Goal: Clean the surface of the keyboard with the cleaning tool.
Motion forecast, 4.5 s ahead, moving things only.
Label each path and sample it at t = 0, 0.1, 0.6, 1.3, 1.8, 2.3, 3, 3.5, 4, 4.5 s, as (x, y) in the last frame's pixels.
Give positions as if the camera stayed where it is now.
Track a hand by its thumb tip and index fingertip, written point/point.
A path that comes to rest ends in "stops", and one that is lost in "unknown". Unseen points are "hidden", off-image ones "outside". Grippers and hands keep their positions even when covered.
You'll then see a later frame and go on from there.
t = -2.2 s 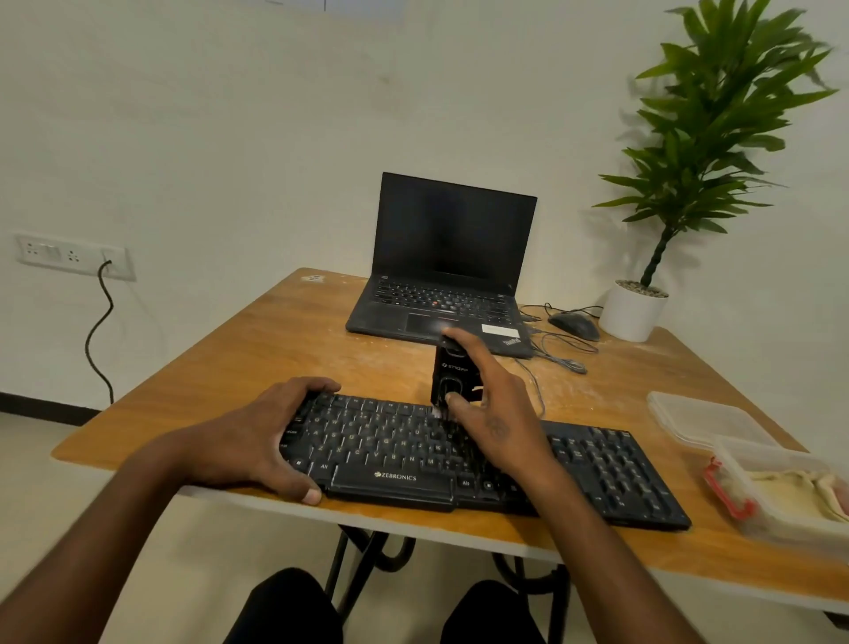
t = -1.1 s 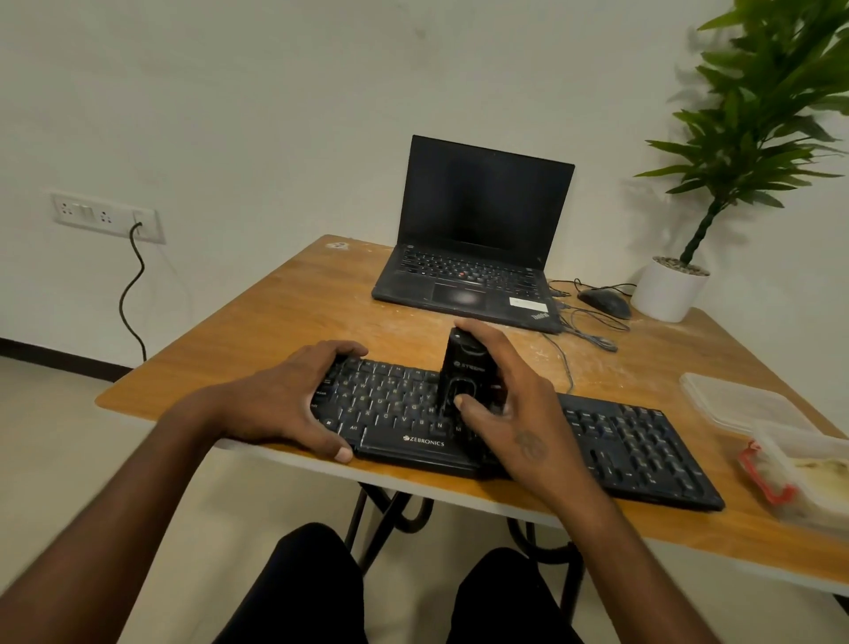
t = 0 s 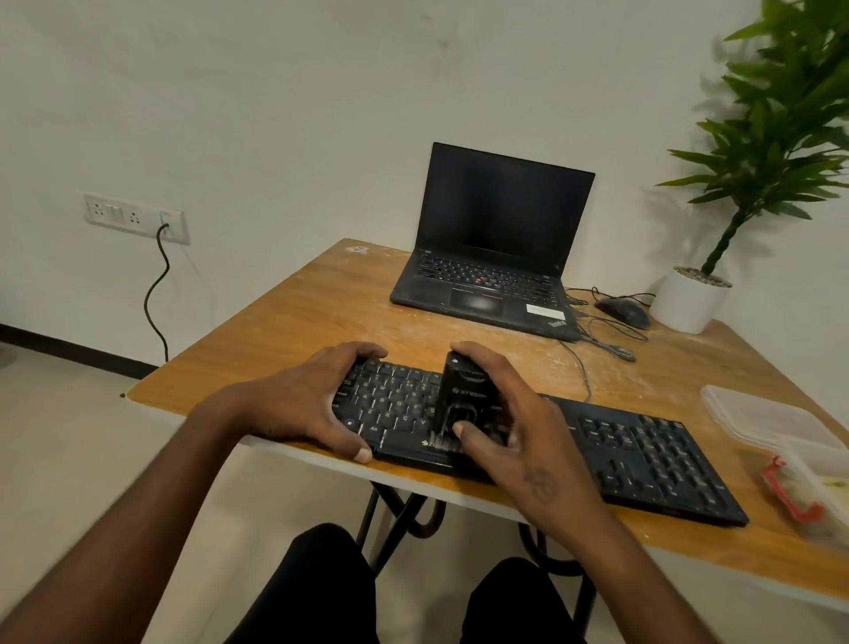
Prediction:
black keyboard cleaning brush: (464, 400) (461, 373) (452, 387) (444, 352) (424, 357) (407, 397) (404, 355) (393, 347) (359, 395) (395, 332)
left hand: (363, 458)/(389, 351) (361, 459)/(389, 353) (362, 454)/(386, 351) (363, 454)/(389, 347) (364, 456)/(388, 347) (366, 454)/(387, 347) (366, 451)/(386, 344) (366, 451)/(385, 342) (368, 453)/(385, 361) (323, 447)/(359, 329)
right hand: (460, 424)/(459, 344) (459, 394)/(456, 319) (449, 406)/(445, 333) (441, 370)/(437, 300) (422, 375)/(414, 302) (403, 420)/(392, 338) (405, 372)/(395, 300) (395, 363)/(381, 294) (362, 416)/(341, 335) (392, 351)/(386, 280)

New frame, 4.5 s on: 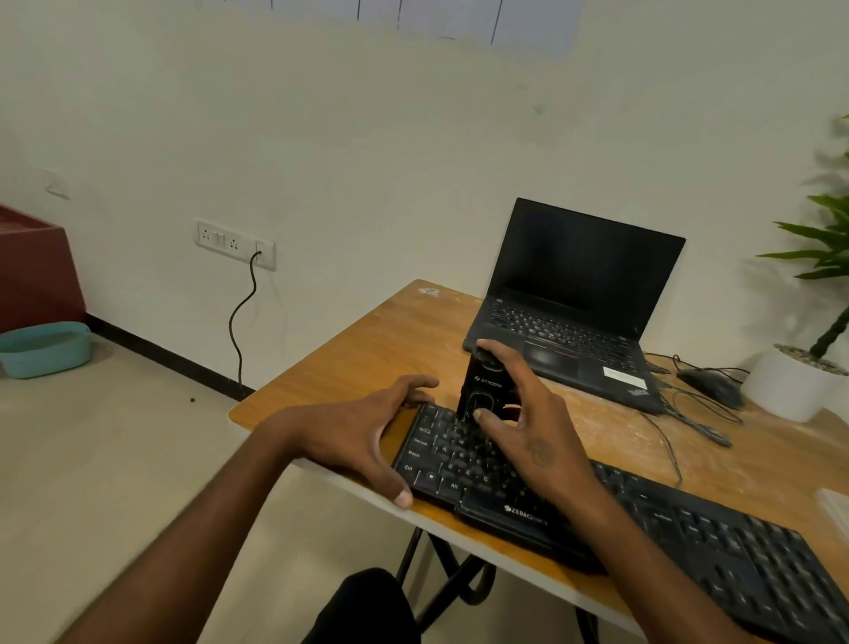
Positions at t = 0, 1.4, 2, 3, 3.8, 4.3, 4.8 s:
black keyboard cleaning brush: (486, 390) (446, 377) (440, 385) (480, 380) (441, 449) (477, 399) (472, 406)
right hand: (480, 409)/(482, 339) (443, 392)/(440, 324) (438, 399)/(433, 330) (475, 397)/(478, 329) (435, 470)/(434, 383) (471, 418)/(476, 345) (467, 420)/(469, 347)

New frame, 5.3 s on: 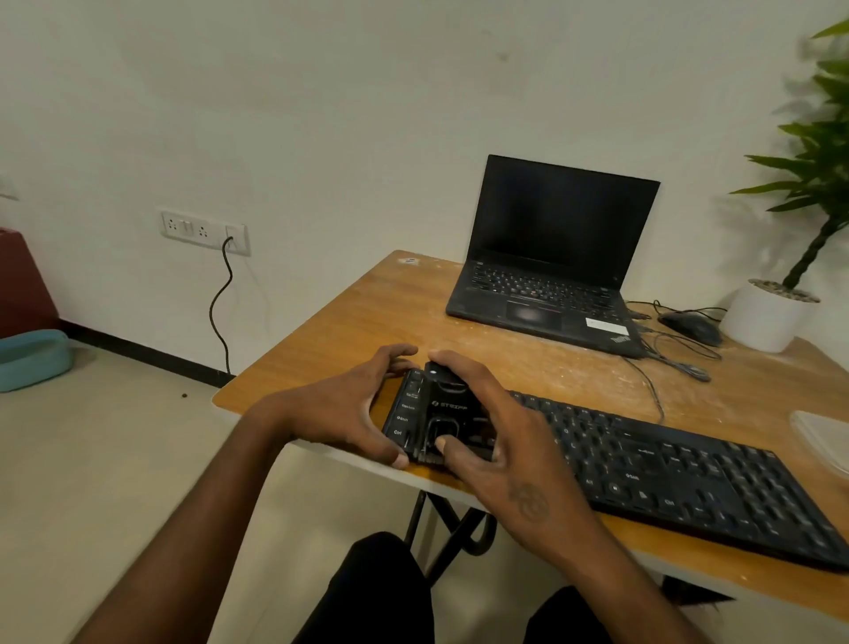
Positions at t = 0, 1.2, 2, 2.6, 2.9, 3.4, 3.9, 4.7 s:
black keyboard cleaning brush: (447, 416) (490, 357) (454, 344) (437, 359) (442, 355) (429, 339) (404, 390) (420, 387)
left hand: (401, 461)/(422, 348) (425, 473)/(442, 349) (419, 467)/(440, 347) (413, 467)/(439, 353) (403, 462)/(432, 341) (406, 463)/(422, 337) (401, 460)/(422, 377) (410, 461)/(423, 345)
right hand: (443, 433)/(439, 351) (483, 373)/(486, 301) (451, 361)/(448, 291) (436, 374)/(431, 302) (438, 368)/(437, 298) (422, 362)/(421, 292) (401, 413)/(395, 331) (417, 406)/(414, 326)

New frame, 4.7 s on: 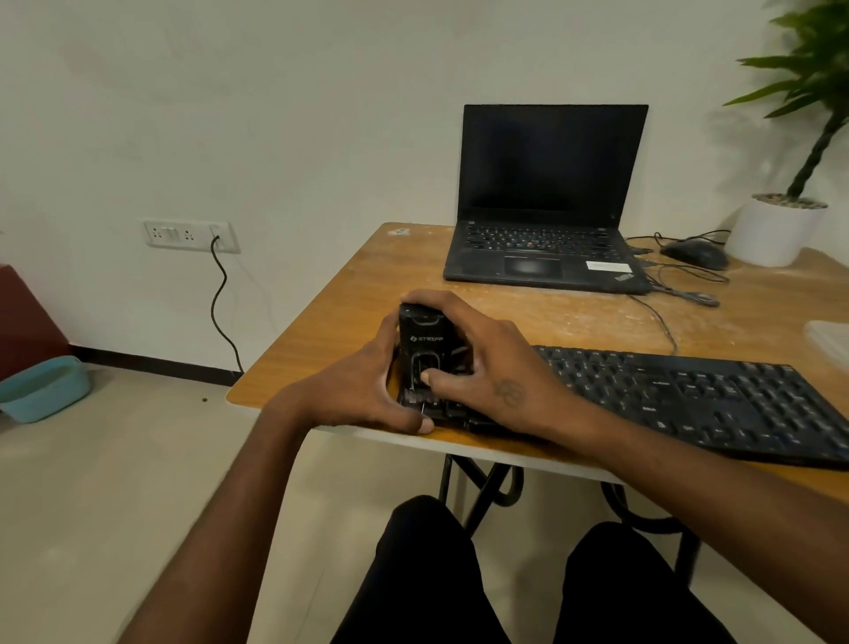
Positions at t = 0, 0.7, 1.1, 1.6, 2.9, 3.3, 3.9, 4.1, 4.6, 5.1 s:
black keyboard cleaning brush: (426, 353) (455, 356) (473, 312) (476, 314) (495, 353) (484, 330) (500, 317) (497, 319) (490, 313) (469, 309)
left hand: (429, 427)/(424, 313) (428, 428)/(423, 305) (426, 429)/(423, 307) (425, 432)/(424, 310) (428, 429)/(437, 317) (474, 350)/(475, 296) (485, 341)/(496, 313) (490, 341)/(492, 312) (494, 343)/(495, 303) (471, 333)/(475, 305)
right hand: (427, 372)/(411, 294) (455, 375)/(442, 297) (468, 334)/(461, 260) (467, 333)/(485, 284) (487, 373)/(495, 307) (477, 348)/(487, 285) (508, 337)/(530, 290) (506, 340)/(526, 292) (539, 325)/(542, 275) (781, 486)/(736, 334)

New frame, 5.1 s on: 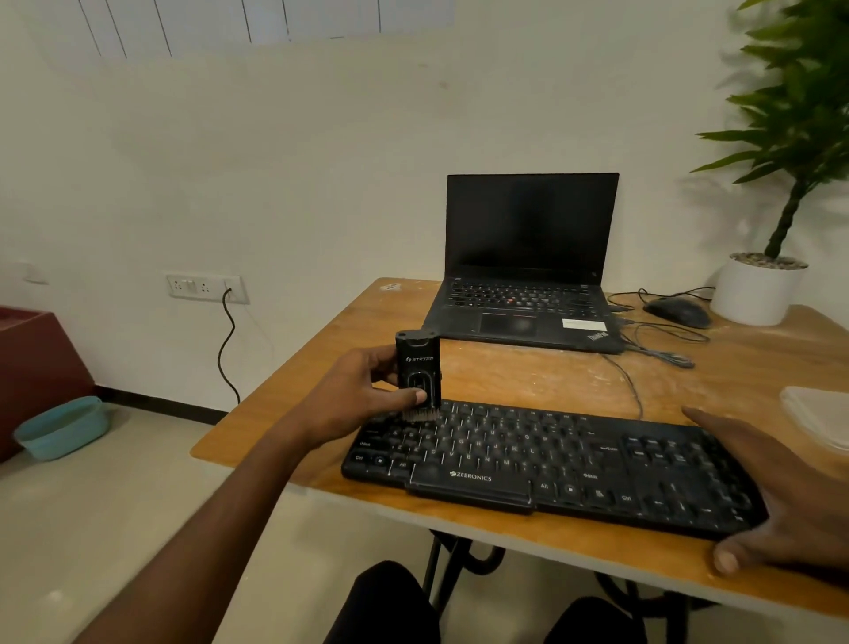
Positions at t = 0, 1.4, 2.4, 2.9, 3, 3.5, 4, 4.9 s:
black keyboard cleaning brush: (419, 372) (443, 385) (456, 422) (468, 367) (473, 374) (461, 408) (480, 383) (500, 388)
left hand: (419, 396)/(425, 368) (441, 412)/(451, 381) (454, 453)/(465, 405) (471, 389)/(474, 349) (473, 396)/(478, 359) (461, 439)/(469, 393) (481, 408)/(486, 372) (501, 416)/(506, 377)
right hand: (720, 575)/(684, 404) (712, 568)/(689, 407) (711, 564)/(690, 407) (712, 566)/(689, 410) (707, 563)/(687, 409) (708, 563)/(690, 411) (707, 558)/(691, 408) (706, 556)/(691, 410)

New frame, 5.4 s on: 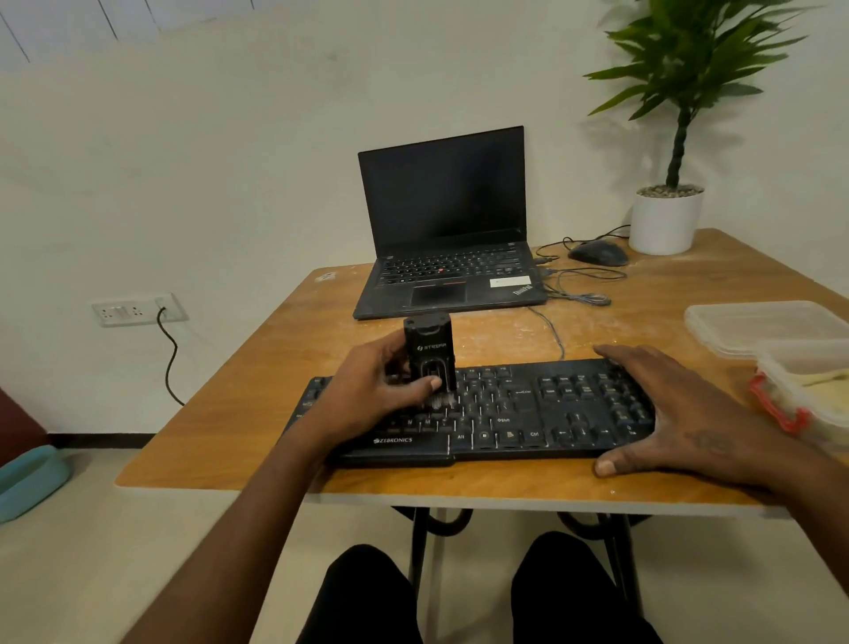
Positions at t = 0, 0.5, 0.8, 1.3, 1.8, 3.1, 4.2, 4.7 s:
black keyboard cleaning brush: (431, 357) (438, 379) (445, 364) (462, 364) (472, 337) (507, 385) (540, 401) (530, 336)
left hand: (432, 384)/(434, 343) (445, 413)/(445, 364) (447, 394)/(449, 351) (462, 395)/(467, 349) (479, 360)/(473, 314) (513, 415)/(512, 359) (542, 432)/(547, 368) (542, 362)/(528, 314)

